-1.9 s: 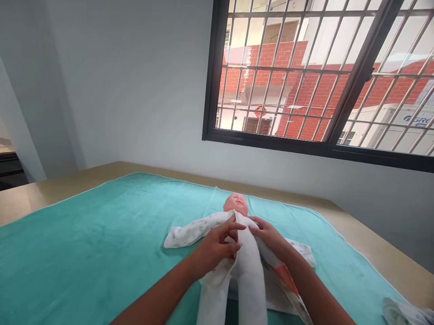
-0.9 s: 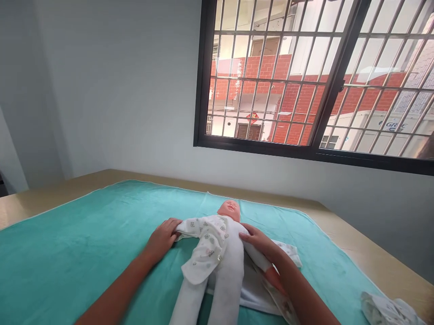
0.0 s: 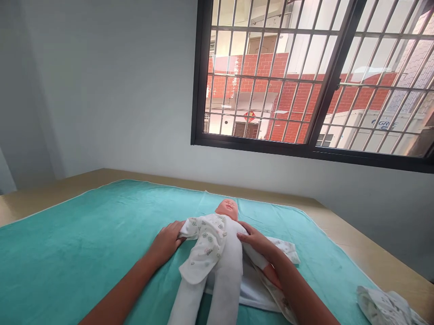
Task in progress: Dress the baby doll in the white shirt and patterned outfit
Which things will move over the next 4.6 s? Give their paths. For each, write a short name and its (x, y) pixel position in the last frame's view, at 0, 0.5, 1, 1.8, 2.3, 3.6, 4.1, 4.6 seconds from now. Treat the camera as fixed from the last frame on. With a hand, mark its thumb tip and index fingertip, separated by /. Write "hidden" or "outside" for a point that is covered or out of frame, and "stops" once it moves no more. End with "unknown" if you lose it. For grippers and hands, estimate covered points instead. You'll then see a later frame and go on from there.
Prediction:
baby doll: (225, 251) (225, 255) (226, 257) (224, 257) (222, 246) (214, 247) (218, 254) (225, 267)
white printed baby shirt: (212, 240) (210, 244) (213, 247) (217, 250) (218, 242) (242, 258) (244, 247) (234, 253)
left hand: (184, 235)/(189, 224) (190, 252)/(193, 255) (191, 281)/(191, 292) (210, 284)/(206, 295) (280, 274)/(277, 254) (270, 252)/(264, 248) unknown
right hand: (239, 235)/(233, 223) (239, 234)/(234, 224) (240, 234)/(234, 225) (251, 237)/(246, 233) (282, 243)/(274, 250) (297, 239)/(289, 244) (263, 268)/(257, 254) outside/(228, 277)

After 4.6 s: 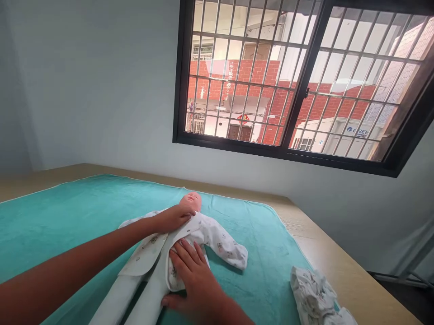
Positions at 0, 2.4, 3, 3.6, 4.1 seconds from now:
baby doll: (168, 246) (190, 229) (191, 230) (186, 230) (186, 231)
white printed baby shirt: (180, 235) (195, 216) stops
right hand: (161, 311)/(168, 253) (214, 217)/(217, 213) (213, 228)/(216, 231) (221, 232)/(221, 229) (196, 251)/(206, 255)

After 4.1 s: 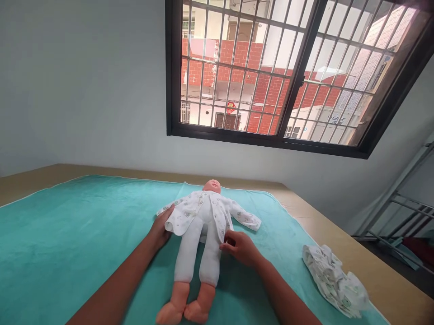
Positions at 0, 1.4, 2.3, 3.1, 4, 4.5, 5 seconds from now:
baby doll: (204, 227) (209, 215) stops
white patterned baby pants: (335, 279) (335, 279) (335, 279) (336, 318) hidden hidden hidden
left hand: (177, 205)/(182, 204) (194, 213)/(189, 220) (195, 219)/(196, 219) (192, 218)/(194, 218) unknown
right hand: (219, 245)/(227, 246) (214, 247)/(208, 233) (241, 246)/(236, 246) (325, 219)/(321, 226) unknown

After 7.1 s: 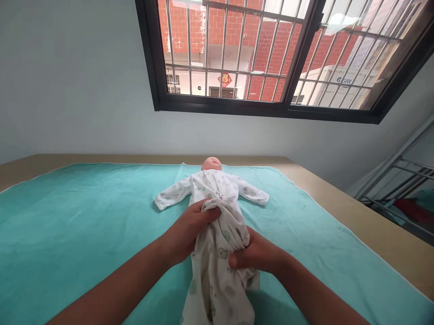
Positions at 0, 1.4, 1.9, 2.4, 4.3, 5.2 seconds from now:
white patterned baby pants: (220, 260) (222, 260) (224, 251) (222, 258) (235, 300) (224, 271)
left hand: (222, 206)/(229, 206) (221, 212)/(225, 209) (230, 221)/(236, 219) (238, 264)/(242, 237) (235, 289)/(237, 275) (238, 269)/(238, 255)
right hand: (233, 264)/(220, 251) (251, 254)/(216, 233) (245, 211)/(226, 210) (256, 208)/(226, 211) (248, 300)/(250, 295) (262, 257)/(257, 250)

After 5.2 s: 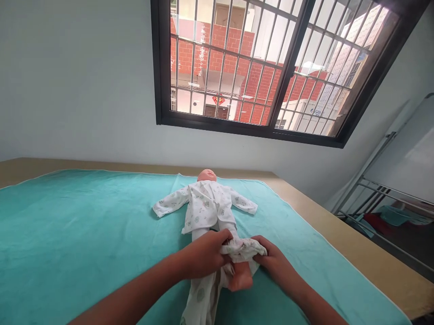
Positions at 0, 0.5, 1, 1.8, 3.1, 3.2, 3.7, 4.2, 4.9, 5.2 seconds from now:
white patterned baby pants: (220, 266) (212, 261) (212, 262) (218, 252) (215, 263) (213, 263) (212, 265) (212, 261) (219, 258) (213, 259)
left hand: (233, 262)/(233, 251) (204, 241)/(202, 238) (207, 248)/(204, 241) (204, 235)/(207, 223) (207, 234)/(209, 230) (202, 230)/(202, 234) (204, 233)/(210, 227) (208, 239)/(211, 229) (217, 253)/(217, 238) (203, 233)/(212, 229)
right hand: (252, 255)/(248, 249) (252, 251)/(244, 246) (246, 248)/(233, 227) (218, 219)/(220, 220) (213, 251)/(208, 242) (218, 263)/(209, 250) (215, 258)/(208, 247) (214, 247)/(205, 241) (216, 234)/(210, 230) (218, 264)/(204, 245)

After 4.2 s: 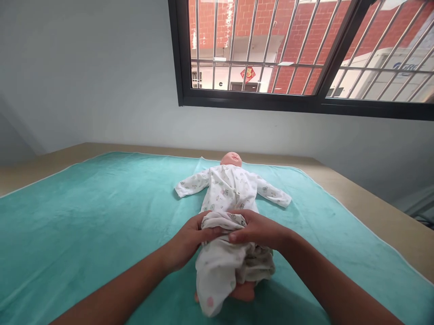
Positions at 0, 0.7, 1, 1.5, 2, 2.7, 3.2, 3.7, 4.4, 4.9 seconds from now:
white patterned baby pants: (227, 256) (236, 255) (229, 255) (234, 256) (234, 248) (230, 258) (215, 289) (207, 287) (211, 285) (215, 274)
left hand: (224, 231)/(228, 219) (234, 250)/(236, 230) (218, 224)/(230, 220) (227, 274)/(237, 237) (234, 256)/(235, 224) (222, 241)/(225, 231) (201, 277)/(199, 274) (190, 277)/(187, 274) (207, 273)/(200, 272) (209, 265)/(204, 254)
right hand: (230, 242)/(221, 232) (234, 227)/(228, 220) (234, 261)/(220, 236) (240, 234)/(236, 228) (231, 232)/(224, 225) (225, 252)/(221, 240) (216, 280)/(222, 244) (210, 276)/(223, 253) (208, 261)/(221, 254) (212, 264)/(218, 253)

